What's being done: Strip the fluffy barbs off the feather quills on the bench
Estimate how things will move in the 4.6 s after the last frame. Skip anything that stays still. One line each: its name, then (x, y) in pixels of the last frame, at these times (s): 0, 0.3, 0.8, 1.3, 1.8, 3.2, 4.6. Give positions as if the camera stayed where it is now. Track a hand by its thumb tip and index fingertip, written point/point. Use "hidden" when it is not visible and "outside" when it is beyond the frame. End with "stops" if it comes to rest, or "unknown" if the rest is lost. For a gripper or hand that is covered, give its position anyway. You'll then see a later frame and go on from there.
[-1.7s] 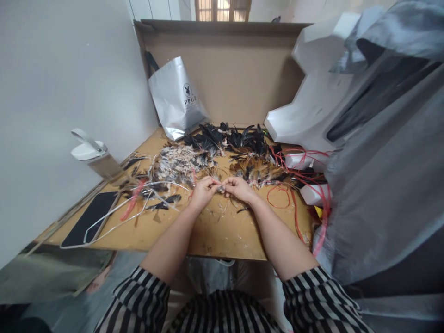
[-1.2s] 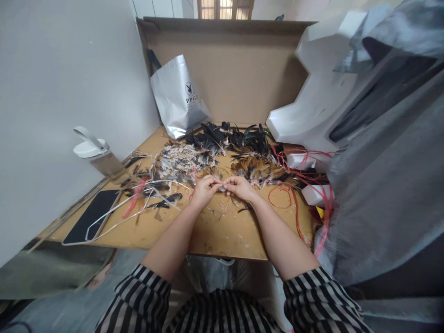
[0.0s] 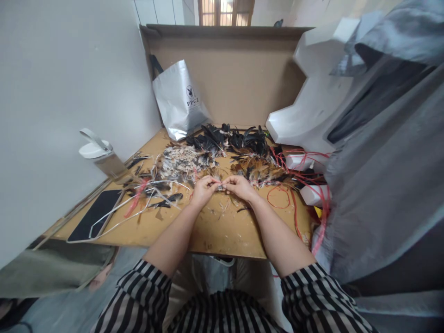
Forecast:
small bunch of dark-tipped brown feathers: (221, 186) (221, 186) (221, 184) (221, 183) (222, 184) (223, 181) (225, 176)
right hand: (223, 186)/(223, 187) (223, 186)/(224, 185) (223, 183)/(220, 181) (226, 180)/(223, 178) (224, 180)/(224, 182) (230, 175)/(231, 179) (223, 180)/(228, 183)

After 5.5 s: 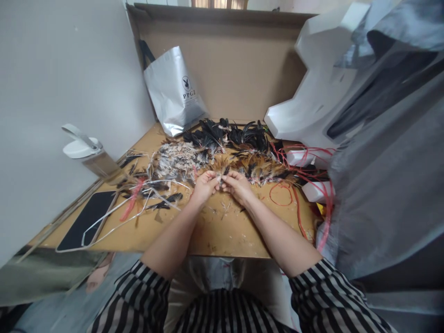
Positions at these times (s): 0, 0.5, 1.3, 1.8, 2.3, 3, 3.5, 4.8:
small bunch of dark-tipped brown feathers: (222, 174) (224, 174) (223, 175) (222, 173) (223, 173) (278, 171) (276, 172) hidden
left hand: (221, 177)/(218, 177) (223, 178)/(219, 175) (224, 179)/(221, 179) (222, 178)/(220, 178) (224, 179)/(221, 180) (220, 176)/(220, 174) (212, 172)/(211, 170) (205, 168)/(206, 168)
right hand: (223, 177)/(227, 180) (224, 175)/(229, 178) (223, 175)/(226, 178) (223, 175)/(225, 179) (224, 174)/(226, 180) (279, 171)/(283, 175) (275, 177)/(282, 171) (217, 182)/(214, 182)

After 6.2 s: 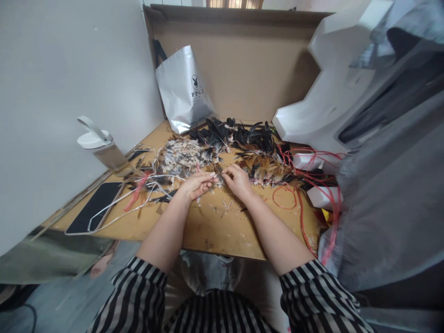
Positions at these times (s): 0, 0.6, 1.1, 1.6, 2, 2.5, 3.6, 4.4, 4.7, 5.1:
small bunch of fluffy brown feathers: (218, 174) (219, 175) (220, 172) (220, 175) (221, 173) (220, 176) (222, 174) (210, 166) (205, 163) (203, 164)
left hand: (215, 176)/(215, 177) (217, 180)/(217, 179) (214, 175)/(213, 170) (217, 174)/(216, 174) (219, 176)/(218, 176) (221, 178)/(218, 175) (223, 180)/(222, 179) (211, 168)/(209, 168) (204, 165)/(202, 165) (202, 163)/(201, 164)
right hand: (226, 175)/(222, 175) (225, 176)/(222, 175) (227, 171)/(227, 170) (228, 180)/(228, 181) (223, 175)/(224, 177) (221, 176)/(222, 178) (222, 172)/(228, 177) (225, 172)/(226, 173) (222, 179)/(221, 181) (211, 186)/(210, 186)

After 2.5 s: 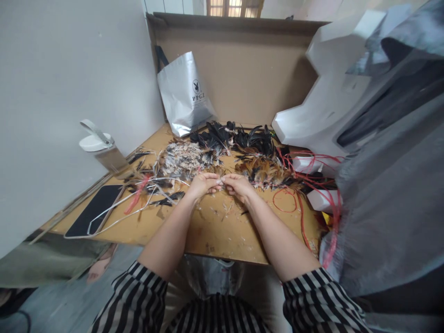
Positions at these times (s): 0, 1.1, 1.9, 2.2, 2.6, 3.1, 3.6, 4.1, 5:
small bunch of fluffy brown feathers: (221, 179) (223, 177) (211, 169) (206, 166) (203, 167) (204, 167) (205, 167) (217, 177) (220, 176)
left hand: (222, 181)/(219, 178) (224, 183)/(223, 182) (212, 171)/(210, 171) (205, 168)/(203, 168) (203, 166)/(201, 167) (204, 166)/(203, 166) (204, 167)/(204, 166) (215, 178)/(217, 178) (218, 177)/(219, 177)
right hand: (221, 179)/(222, 181) (223, 175)/(228, 180) (226, 175)/(227, 176) (222, 182)/(221, 184) (211, 189)/(211, 189) (220, 186)/(218, 186) (220, 184)/(218, 184) (231, 176)/(231, 177) (223, 173)/(226, 178)

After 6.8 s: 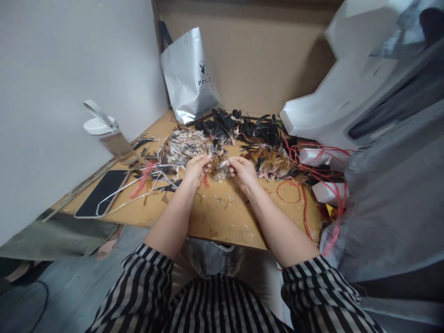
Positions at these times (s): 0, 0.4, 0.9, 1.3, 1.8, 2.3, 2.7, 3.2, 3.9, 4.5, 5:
small bunch of fluffy brown feathers: (212, 155) (220, 159) (219, 161) (221, 161) (219, 161) (222, 162) (223, 162) (220, 161) (226, 164) stops
left hand: (213, 157)/(210, 158) (217, 160)/(218, 160) (219, 162)/(220, 163) (219, 162)/(220, 162) (217, 160)/(218, 160) (219, 161)/(220, 161) (224, 164)/(222, 165) (220, 161)/(218, 162) (226, 168)/(225, 169) (228, 171)/(227, 172) (228, 173)/(225, 173)
right hand: (229, 159)/(229, 162) (228, 161)/(228, 162) (220, 169)/(220, 171) (223, 167)/(223, 166) (220, 168)/(220, 168) (226, 164)/(226, 165) (223, 167)/(224, 169) (222, 166)/(222, 167) (229, 160)/(230, 162) (225, 163)/(228, 171) (224, 164)/(227, 171)

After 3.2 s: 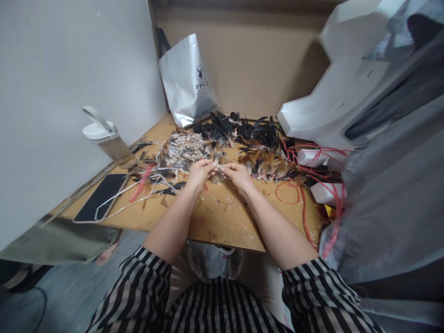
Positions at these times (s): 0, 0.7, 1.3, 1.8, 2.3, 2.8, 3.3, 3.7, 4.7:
left hand: (219, 163)/(216, 164) (224, 170)/(223, 171) (226, 173)/(226, 174) (227, 175)/(224, 176) (212, 163)/(211, 163) (213, 163)/(211, 163) (217, 165)/(216, 166) (223, 169)/(222, 170) (224, 173)/(225, 173)
right hand: (220, 168)/(221, 170) (227, 163)/(228, 164) (223, 166)/(227, 173) (222, 167)/(225, 173) (226, 171)/(225, 173) (229, 177)/(227, 179) (228, 168)/(228, 169) (224, 170)/(223, 170) (225, 167)/(228, 172)

